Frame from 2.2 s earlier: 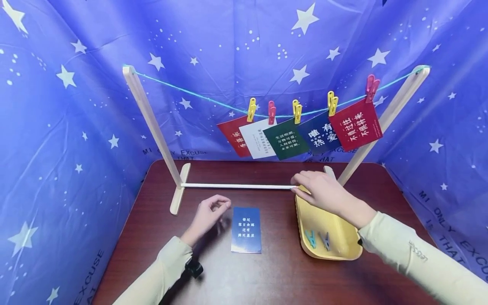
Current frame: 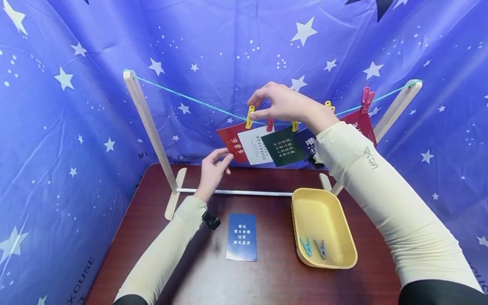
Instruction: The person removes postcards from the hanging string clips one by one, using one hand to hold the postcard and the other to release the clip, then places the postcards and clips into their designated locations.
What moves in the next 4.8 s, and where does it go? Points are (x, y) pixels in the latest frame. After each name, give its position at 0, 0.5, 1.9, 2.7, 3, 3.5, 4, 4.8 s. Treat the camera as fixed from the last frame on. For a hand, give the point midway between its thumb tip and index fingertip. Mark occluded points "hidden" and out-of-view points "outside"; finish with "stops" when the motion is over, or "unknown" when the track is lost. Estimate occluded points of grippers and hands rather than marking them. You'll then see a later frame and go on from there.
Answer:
red postcard: (233, 144) (233, 146) (231, 144) (229, 144) (225, 145) (223, 151) (224, 160) (234, 175)
yellow clothespin: (250, 117) (251, 119) (252, 118) (255, 111) (259, 115) (274, 123) (290, 142) (304, 169)
left hand: (237, 153) (237, 157) (236, 157) (228, 157) (224, 158) (220, 166) (222, 175) (230, 190)
right hand: (256, 112) (258, 113) (262, 109) (267, 102) (272, 106) (287, 116) (303, 136) (314, 166)

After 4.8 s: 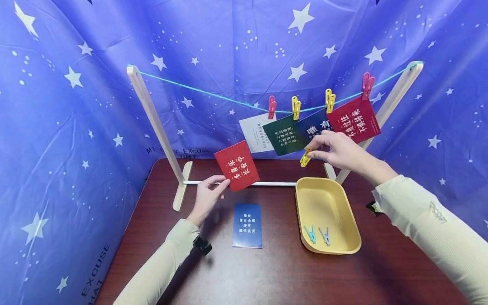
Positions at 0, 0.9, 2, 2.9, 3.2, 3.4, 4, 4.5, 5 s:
red postcard: (237, 166) (243, 184) (248, 207) (247, 217) (247, 219) stops
yellow clothespin: (305, 158) (316, 187) (326, 214) (332, 222) (332, 222) (332, 222) (332, 224) (335, 227) (335, 231)
left hand: (234, 181) (238, 195) (242, 214) (241, 224) stops
right hand: (315, 155) (325, 184) (334, 210) (337, 219) (337, 220) (337, 219) (337, 221) (343, 225) (342, 228)

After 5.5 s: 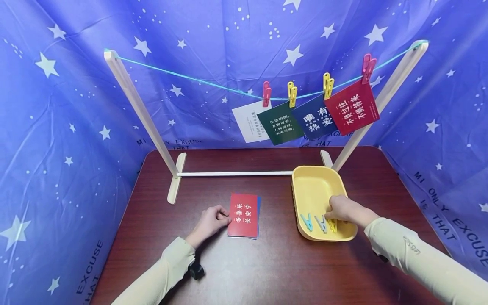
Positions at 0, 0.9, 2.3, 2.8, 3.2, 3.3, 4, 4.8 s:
left hand: (235, 219) (234, 220) (242, 182) (246, 161) (247, 148) (247, 146) (248, 134) (251, 136)
right hand: (338, 218) (335, 210) (308, 161) (297, 135) (284, 105) (282, 100) (271, 90) (271, 89)

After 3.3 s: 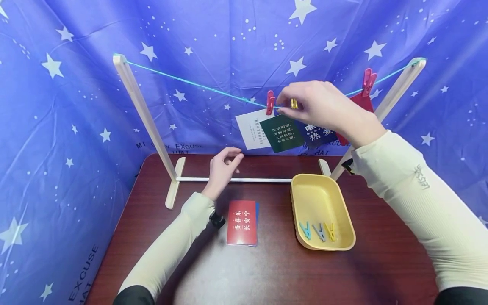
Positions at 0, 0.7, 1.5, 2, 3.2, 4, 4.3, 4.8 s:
white postcard: (254, 130) (254, 130) (255, 133) (256, 134) (253, 133) (249, 136) (244, 139) (240, 146)
pink clothespin: (270, 103) (270, 103) (271, 104) (272, 105) (274, 102) (276, 96) (281, 105) (293, 127)
left hand: (248, 152) (250, 140) (253, 143) (252, 144) (250, 145) (244, 150) (239, 153) (235, 160)
right hand: (286, 109) (275, 98) (275, 97) (279, 98) (286, 92) (289, 86) (297, 96) (307, 123)

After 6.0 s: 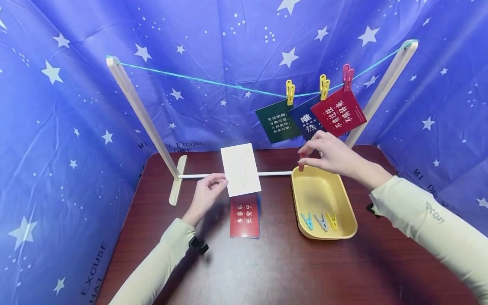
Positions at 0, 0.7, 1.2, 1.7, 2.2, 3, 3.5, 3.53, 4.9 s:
white postcard: (241, 169) (243, 187) (244, 200) (244, 207) (244, 212) stops
pink clothespin: (302, 164) (304, 182) (307, 191) (308, 200) (306, 202) (303, 204) stops
left hand: (233, 180) (234, 195) (235, 206) (237, 214) (237, 219) (236, 218) (234, 215) (234, 215) (234, 207)
right hand: (308, 160) (308, 179) (309, 188) (310, 196) (310, 198) (310, 199) (308, 200) (308, 200) (310, 188)

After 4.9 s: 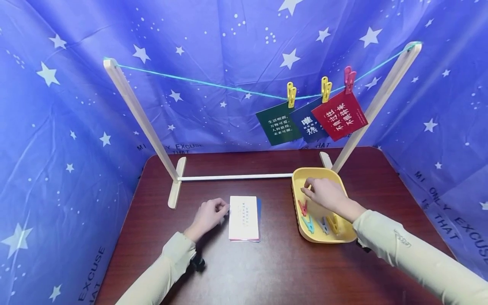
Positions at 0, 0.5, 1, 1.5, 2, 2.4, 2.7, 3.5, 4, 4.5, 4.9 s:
left hand: (234, 209) (242, 201) (250, 183) (258, 155) (268, 137) (273, 131) (274, 132) (273, 133) (271, 134) (268, 135) (265, 137)
right hand: (311, 191) (303, 186) (303, 171) (303, 124) (298, 81) (296, 86) (295, 87) (298, 88) (299, 90) (301, 83) (301, 80)

